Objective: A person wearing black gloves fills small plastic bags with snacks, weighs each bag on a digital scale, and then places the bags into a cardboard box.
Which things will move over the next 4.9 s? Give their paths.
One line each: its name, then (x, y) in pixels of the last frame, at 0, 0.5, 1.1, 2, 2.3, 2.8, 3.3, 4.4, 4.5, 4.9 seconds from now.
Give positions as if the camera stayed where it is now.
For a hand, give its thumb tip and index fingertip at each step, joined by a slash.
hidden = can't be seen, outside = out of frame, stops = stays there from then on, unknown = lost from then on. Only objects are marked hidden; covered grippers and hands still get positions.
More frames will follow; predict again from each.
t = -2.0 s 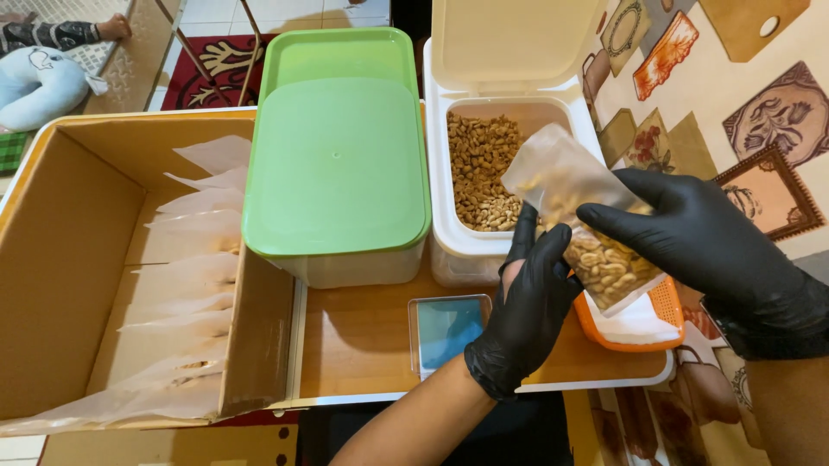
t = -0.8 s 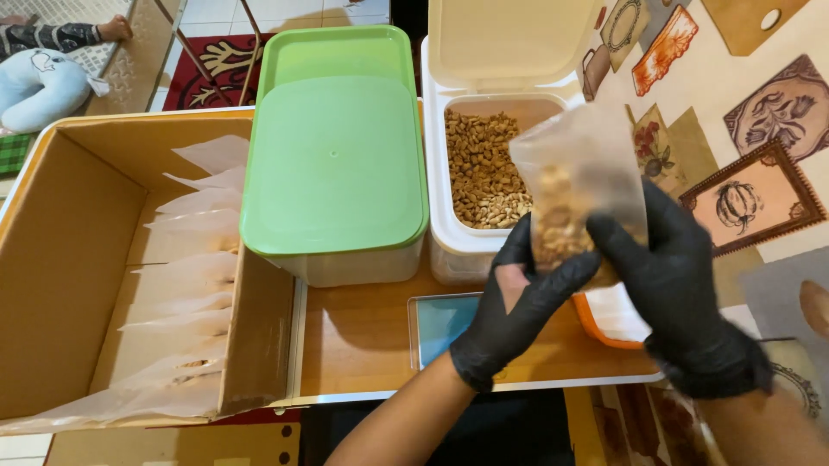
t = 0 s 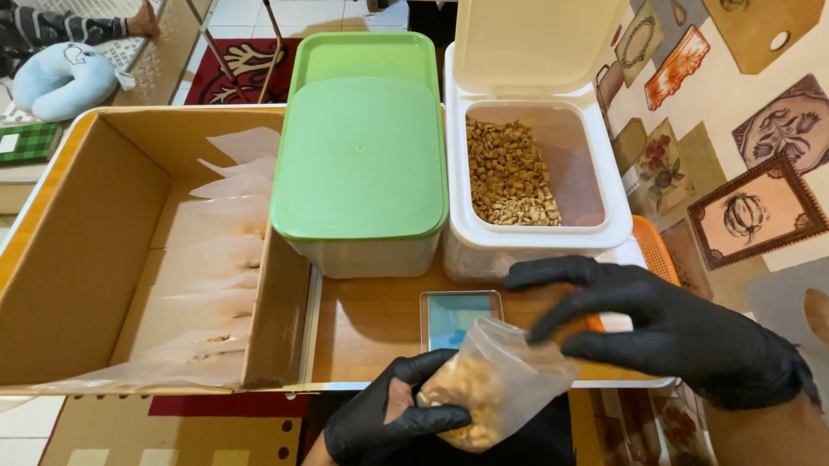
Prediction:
small clear plastic bag of nuts: (495, 384) (481, 378) (461, 344) (466, 345) (464, 340) (478, 337) (500, 324) (481, 326) stops
left hand: (465, 411)/(486, 351) (437, 370)/(458, 337) (407, 351)/(434, 335) (435, 354)/(440, 313) (424, 336)/(433, 307) (416, 320)/(432, 296) (412, 320)/(408, 306) (434, 312)/(417, 291) (429, 312)/(412, 287) (409, 322)/(407, 297)
right hand: (563, 336)/(530, 330) (507, 310)/(491, 303) (529, 301)/(520, 296) (517, 325)/(502, 318) (516, 318)/(500, 309) (529, 322)/(514, 314) (519, 311)/(504, 301) (507, 303)/(520, 301) (521, 297)/(534, 295) (546, 304)/(543, 299)

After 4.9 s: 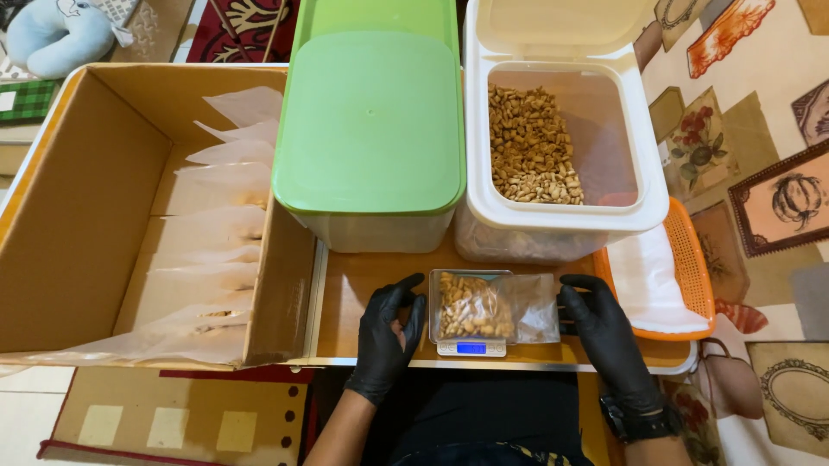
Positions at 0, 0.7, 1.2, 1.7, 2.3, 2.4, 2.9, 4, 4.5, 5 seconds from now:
small clear plastic bag of nuts: (494, 307) (494, 307) (494, 307) (494, 307) (494, 307) (494, 307) (497, 308) (487, 305) (463, 297) (511, 312)
left hand: (420, 302)/(418, 276) (414, 303)/(413, 282) (414, 303)/(414, 282) (416, 303)/(414, 282) (416, 303)/(415, 281) (416, 303)/(416, 280) (416, 304)/(415, 281) (483, 347)/(449, 294) (469, 343)/(474, 313) (494, 335)/(513, 316)
right hand: (568, 289)/(562, 283) (565, 295)/(550, 296) (562, 295)/(543, 300) (560, 295)/(542, 300) (551, 298)/(539, 302) (551, 299)/(539, 303) (546, 303)/(537, 313) (507, 294)/(509, 310) (525, 311)/(536, 289) (477, 352)/(472, 317)

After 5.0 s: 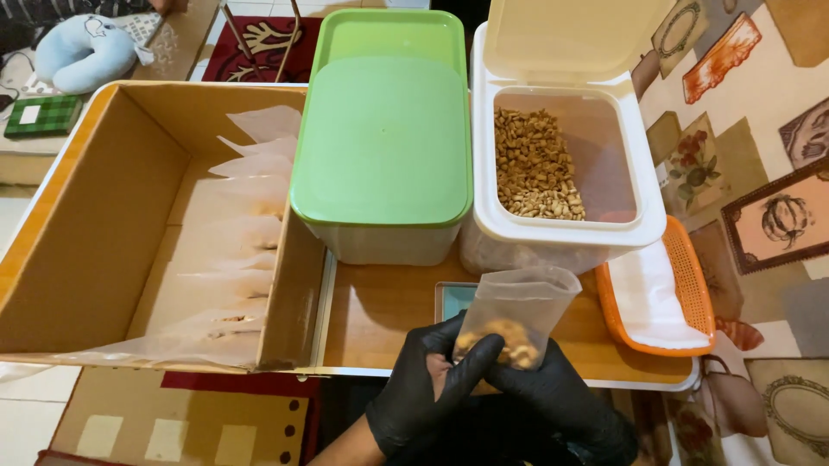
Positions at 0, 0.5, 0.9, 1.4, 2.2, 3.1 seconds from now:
small clear plastic bag of nuts: (514, 321) (500, 341) (493, 348) (492, 364) (482, 370) (496, 362)
left hand: (498, 339)/(516, 323) (482, 318)/(495, 305) (460, 299)/(469, 296) (469, 305)/(475, 263) (501, 303)/(503, 298) (495, 306)/(471, 307)
right hand: (481, 360)/(476, 327) (488, 368)/(488, 339) (490, 377)/(485, 360) (494, 388)/(484, 368) (488, 396)/(477, 376) (496, 385)/(487, 366)

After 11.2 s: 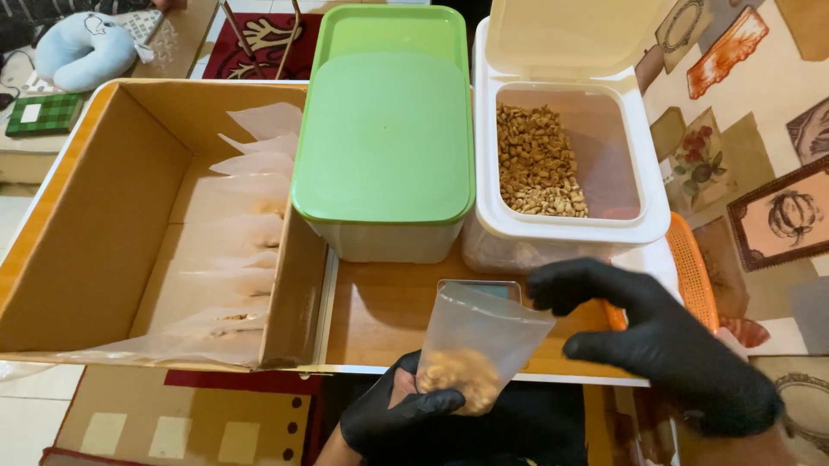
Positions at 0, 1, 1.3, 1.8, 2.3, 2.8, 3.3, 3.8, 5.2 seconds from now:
small clear plastic bag of nuts: hidden (503, 343) (502, 334) (489, 347) (480, 335) (497, 353) (510, 358) (507, 361) (450, 295)
right hand: (556, 343)/(533, 283) (555, 325)/(550, 311) (558, 327)/(553, 318) (529, 328)/(522, 326) (535, 259)/(530, 243) (462, 278)/(506, 286) (485, 268)/(503, 271) (461, 282)/(499, 283) (483, 282)/(473, 272)

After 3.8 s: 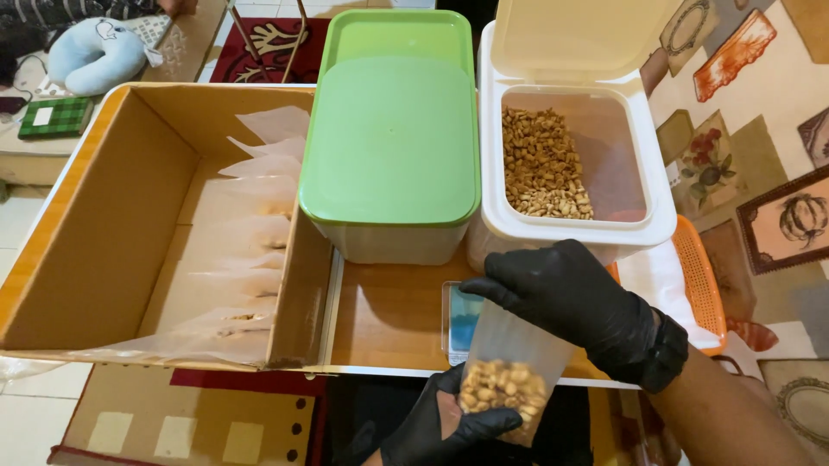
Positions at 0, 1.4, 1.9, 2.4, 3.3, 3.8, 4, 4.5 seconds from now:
small clear plastic bag of nuts: (514, 362) (458, 295) (323, 238) (147, 226) (209, 310) (203, 304) stops
left hand: (515, 408)/(520, 365) (366, 297)/(380, 281) (83, 252)/(83, 224) outside (67, 326)/(76, 307) (62, 330)/(60, 309) (4, 325)/(18, 304) (422, 441)/(422, 416)
right hand: (470, 282)/(508, 284) (492, 282)/(482, 272) (281, 216)/(284, 195) (13, 247)/(16, 246) (171, 313)/(182, 310) (150, 316)/(174, 309) (170, 301)/(191, 300) (488, 350)/(485, 353)

